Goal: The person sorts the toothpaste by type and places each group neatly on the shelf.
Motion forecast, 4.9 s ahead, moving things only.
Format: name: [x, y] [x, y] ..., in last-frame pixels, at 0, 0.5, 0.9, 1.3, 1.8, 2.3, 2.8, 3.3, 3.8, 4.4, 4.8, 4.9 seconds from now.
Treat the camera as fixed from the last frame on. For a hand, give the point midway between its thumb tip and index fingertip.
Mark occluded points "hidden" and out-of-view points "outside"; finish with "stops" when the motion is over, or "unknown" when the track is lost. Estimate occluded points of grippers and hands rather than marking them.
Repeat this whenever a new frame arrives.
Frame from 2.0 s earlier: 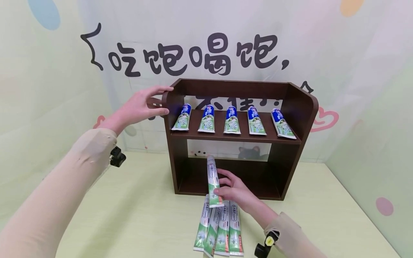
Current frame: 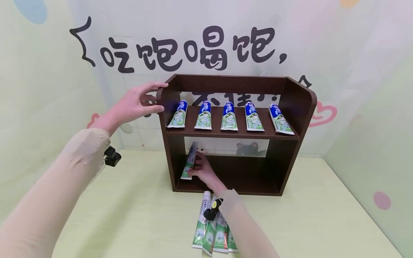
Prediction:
green and white toothpaste tube: [190, 162] [186, 167] [184, 171] stops
right hand: [185, 161] [182, 166] [180, 169] [179, 171] [179, 173] [179, 173] [179, 173] [179, 173] [182, 172] [196, 169] [207, 170] [210, 172]

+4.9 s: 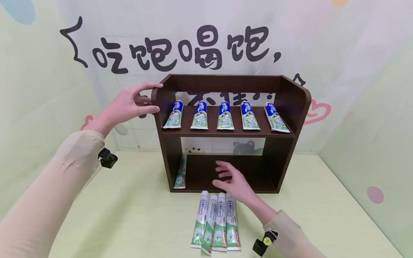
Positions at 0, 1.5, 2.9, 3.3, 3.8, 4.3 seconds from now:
green and white toothpaste tube: [232, 224] [232, 224] [237, 222] [237, 222] [238, 222] [236, 213]
right hand: [207, 172] [225, 198] [225, 211] [224, 211] [225, 208] [223, 200]

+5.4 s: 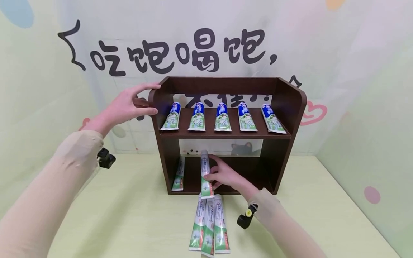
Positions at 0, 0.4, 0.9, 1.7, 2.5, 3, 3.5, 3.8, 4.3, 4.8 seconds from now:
green and white toothpaste tube: [206, 175] [202, 170] [196, 167] [196, 165] [194, 170] [195, 173] stops
right hand: [199, 165] [196, 161] [194, 157] [193, 160] [189, 163] [188, 167] [188, 168] stops

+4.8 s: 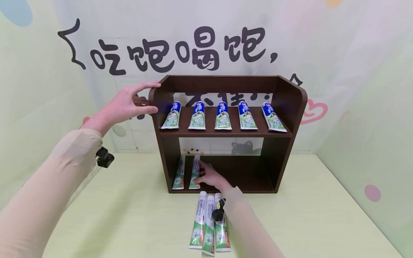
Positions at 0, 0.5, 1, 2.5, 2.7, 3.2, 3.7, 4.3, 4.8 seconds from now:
green and white toothpaste tube: [221, 227] [221, 227] [221, 227] [221, 227] [221, 223] [224, 222] stops
right hand: [189, 169] [189, 169] [191, 170] [211, 208] [211, 213] [215, 213] [216, 212] [214, 210] [213, 207]

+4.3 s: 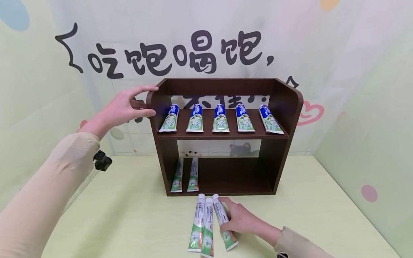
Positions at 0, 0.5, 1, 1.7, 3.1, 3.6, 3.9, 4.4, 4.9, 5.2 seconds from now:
green and white toothpaste tube: [224, 223] [223, 221] [222, 214] [221, 188] [215, 166] [214, 167] [214, 170] [215, 173] stops
right hand: [212, 212] [212, 210] [213, 203] [215, 180] [210, 159] [208, 160] [208, 163] [209, 167] [207, 169] [207, 170]

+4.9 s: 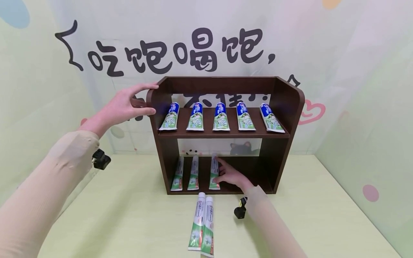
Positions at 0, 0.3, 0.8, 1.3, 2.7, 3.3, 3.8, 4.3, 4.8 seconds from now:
green and white toothpaste tube: [208, 226] [208, 226] [208, 226] [208, 226] [208, 226] [208, 226] [208, 226] [206, 229] [222, 227]
right hand: [207, 168] [208, 169] [208, 170] [207, 170] [203, 181] [204, 199] [203, 208] [197, 213] [207, 213]

